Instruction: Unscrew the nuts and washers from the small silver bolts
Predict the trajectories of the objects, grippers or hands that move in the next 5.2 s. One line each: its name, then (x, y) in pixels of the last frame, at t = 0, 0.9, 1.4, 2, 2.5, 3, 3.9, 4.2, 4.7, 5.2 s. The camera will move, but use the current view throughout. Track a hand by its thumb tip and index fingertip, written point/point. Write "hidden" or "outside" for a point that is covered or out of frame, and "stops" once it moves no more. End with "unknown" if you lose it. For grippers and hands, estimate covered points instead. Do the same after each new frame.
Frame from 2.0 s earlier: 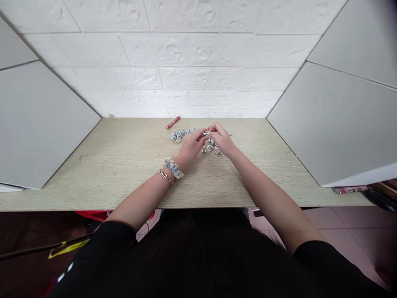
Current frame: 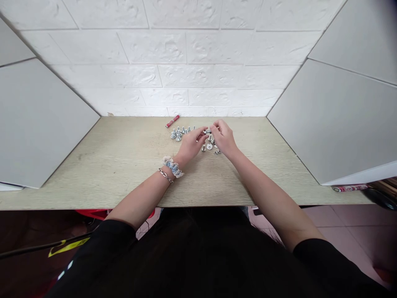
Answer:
right hand: (211, 126)/(213, 131) (210, 122)/(215, 138) (210, 128)/(211, 124) (209, 132)/(211, 123) (209, 129)/(211, 135) (207, 124)/(214, 138) (207, 132)/(208, 129) (207, 125)/(213, 137) (214, 129)/(215, 131) (210, 125)/(216, 137)

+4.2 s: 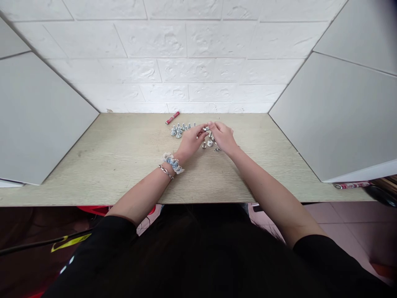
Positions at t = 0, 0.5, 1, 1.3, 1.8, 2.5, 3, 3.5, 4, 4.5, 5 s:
left hand: (205, 134)/(209, 126) (207, 135)/(209, 127) (207, 134)/(209, 127) (206, 134)/(210, 127) (209, 135)/(211, 128) (207, 132)/(209, 126) (205, 131)/(206, 130) (201, 129)/(199, 138) (207, 133)/(204, 138) stops
right hand: (208, 121)/(214, 133) (215, 126)/(216, 127) (210, 121)/(216, 134) (211, 126)/(210, 127) (212, 116)/(218, 137) (207, 121)/(213, 132) (203, 127)/(208, 126) (203, 132)/(204, 130) (208, 120)/(212, 128) (208, 118)/(213, 139) (205, 124)/(211, 137)

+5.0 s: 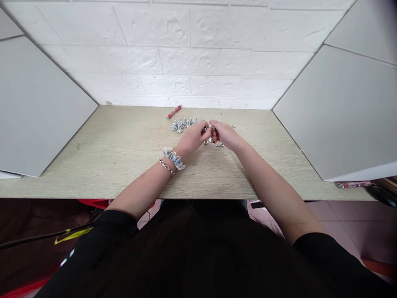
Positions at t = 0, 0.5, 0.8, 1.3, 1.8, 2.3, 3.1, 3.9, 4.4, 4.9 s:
small silver bolt: (208, 127) (205, 125) (206, 125) (209, 127) (208, 127) (204, 122) (201, 120) (206, 122) (205, 125) (205, 126)
small silver nut: (212, 127) (208, 124) (208, 125) (213, 126) (211, 127) (210, 122) (209, 139) hidden hidden hidden
left hand: (210, 129)/(207, 133) (206, 124)/(203, 130) (203, 125)/(202, 132) (206, 127)/(204, 133) (207, 127)/(204, 133) (202, 121)/(201, 129) (199, 119)/(199, 128) (207, 119)/(208, 127) (206, 120)/(209, 130) (204, 119)/(206, 133)
right hand: (208, 119)/(213, 133) (204, 121)/(207, 125) (207, 129)/(207, 123) (211, 115)/(209, 128) (207, 118)/(213, 133) (208, 122)/(210, 123) (208, 139)/(209, 138) (208, 125)/(204, 122) (209, 126)/(203, 126) (204, 129)/(201, 125)

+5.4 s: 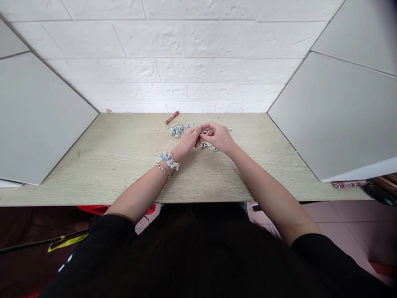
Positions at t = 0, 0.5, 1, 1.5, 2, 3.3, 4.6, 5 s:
flat silver washer: (203, 132) (206, 133) (209, 142) hidden hidden hidden hidden hidden
left hand: (201, 125)/(203, 138) (199, 129)/(202, 127) (201, 133)/(200, 132) (199, 138)/(200, 138) (198, 138)/(200, 134) (197, 137)/(201, 136) (195, 132)/(195, 114) (193, 132)/(194, 115)
right hand: (202, 135)/(200, 131) (209, 137)/(205, 134) (211, 144)/(208, 143) (208, 145)/(203, 145) (210, 147)/(207, 147) (225, 144)/(221, 145) unknown

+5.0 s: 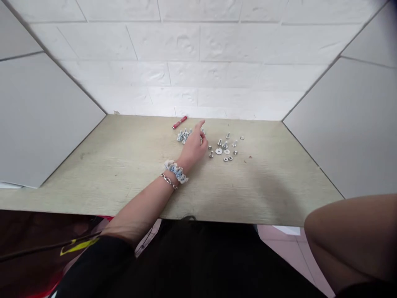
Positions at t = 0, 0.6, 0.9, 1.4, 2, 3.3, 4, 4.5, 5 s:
silver bolt with nut and washer: (225, 146) (225, 146) (224, 151) (220, 138) (218, 141) (219, 145) (220, 145) stops
left hand: (203, 144)/(204, 126) (201, 145)/(209, 131) (205, 144)/(212, 134) (219, 144)/(219, 134) (217, 142)/(221, 135) (219, 145)/(224, 140) (221, 146)/(224, 140) stops

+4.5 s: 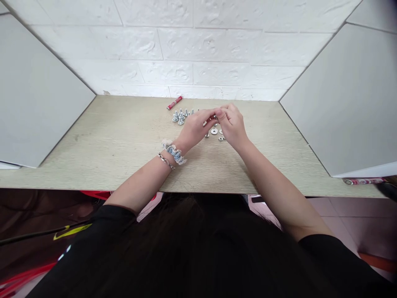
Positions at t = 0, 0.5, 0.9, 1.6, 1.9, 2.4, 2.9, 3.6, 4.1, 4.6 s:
right hand: (218, 109)/(214, 119) (223, 107)/(218, 106) (215, 112)/(212, 111) (217, 108)/(214, 119) (221, 107)/(216, 110) (213, 113)/(213, 112) (217, 111)/(216, 106) (217, 111)/(218, 106) (213, 111)/(216, 108) (217, 108)/(215, 118)

